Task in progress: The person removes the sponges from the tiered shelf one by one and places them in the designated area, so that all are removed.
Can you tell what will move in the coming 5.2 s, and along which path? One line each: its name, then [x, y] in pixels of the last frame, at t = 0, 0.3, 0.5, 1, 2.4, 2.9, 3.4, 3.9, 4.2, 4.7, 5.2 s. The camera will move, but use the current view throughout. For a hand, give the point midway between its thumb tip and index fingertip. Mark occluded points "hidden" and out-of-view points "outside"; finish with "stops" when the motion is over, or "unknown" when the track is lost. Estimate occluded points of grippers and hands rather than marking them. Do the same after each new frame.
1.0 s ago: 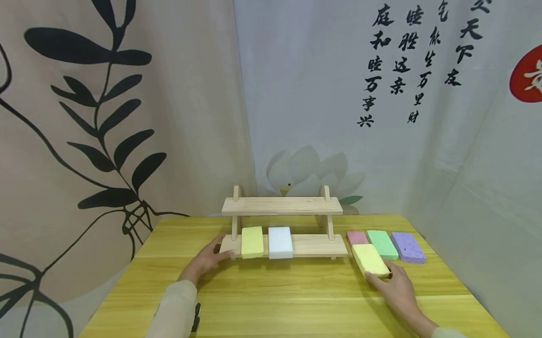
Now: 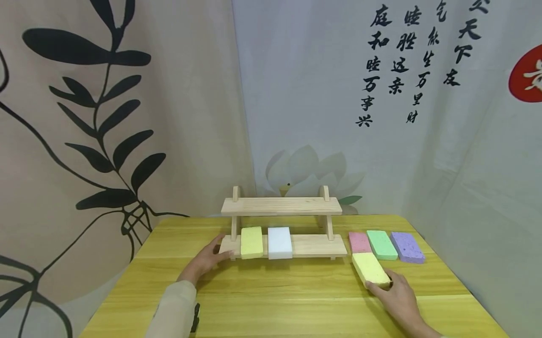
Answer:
white sponge: [279, 241] [279, 241] [279, 241] [279, 241] [279, 241] [279, 241] [279, 240] [279, 240] [279, 239] [284, 237] [296, 238]
right hand: [370, 276] [371, 277] [370, 277] [371, 277] [307, 243] [284, 242] [274, 246] [273, 247] [274, 247] [280, 245] [292, 244]

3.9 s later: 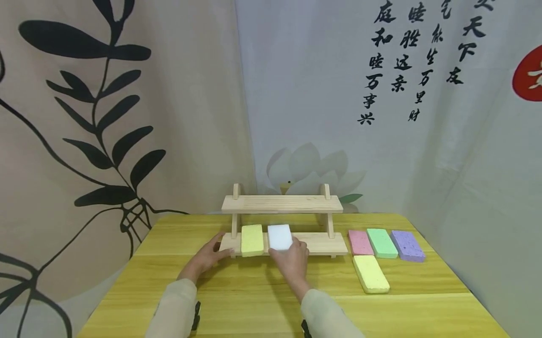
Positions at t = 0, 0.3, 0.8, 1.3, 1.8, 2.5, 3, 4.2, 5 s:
white sponge: [279, 238] [280, 237] [284, 235] [296, 236] [307, 237] [338, 244] [368, 245] [400, 267] [400, 272]
right hand: [274, 245] [275, 245] [281, 242] [293, 242] [305, 243] [338, 249] [368, 251] [399, 272] [399, 275]

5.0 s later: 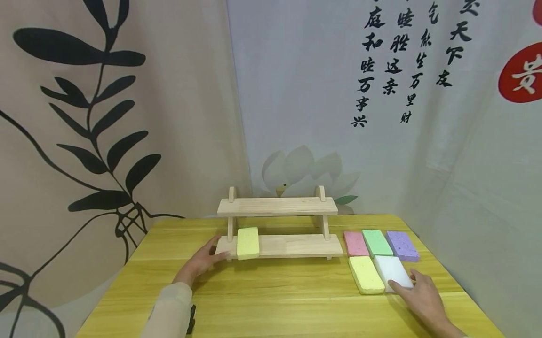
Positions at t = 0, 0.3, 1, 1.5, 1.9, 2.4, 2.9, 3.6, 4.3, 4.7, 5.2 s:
yellow sponge: [248, 242] [248, 242] [248, 242] [248, 242] [248, 242] [248, 242] [248, 242] [247, 241] [256, 240] [272, 240] [294, 240]
right hand: [394, 275] [395, 271] [361, 252] [324, 244] [300, 242] [268, 244] [247, 247] [243, 247] [252, 248] [269, 246] [293, 247]

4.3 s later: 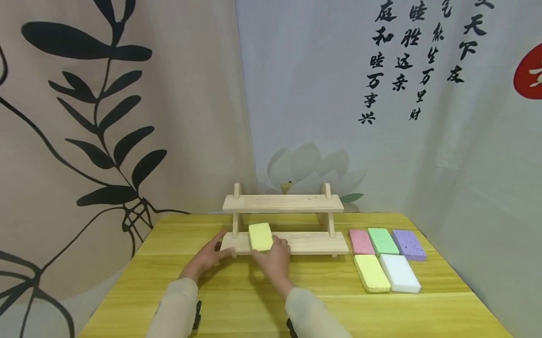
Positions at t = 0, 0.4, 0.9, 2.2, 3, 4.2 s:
yellow sponge: [261, 237] [277, 237] [299, 237] [361, 243] [399, 249] [429, 271]
right hand: [257, 244] [275, 243] [298, 244] [362, 249] [400, 255] [431, 276]

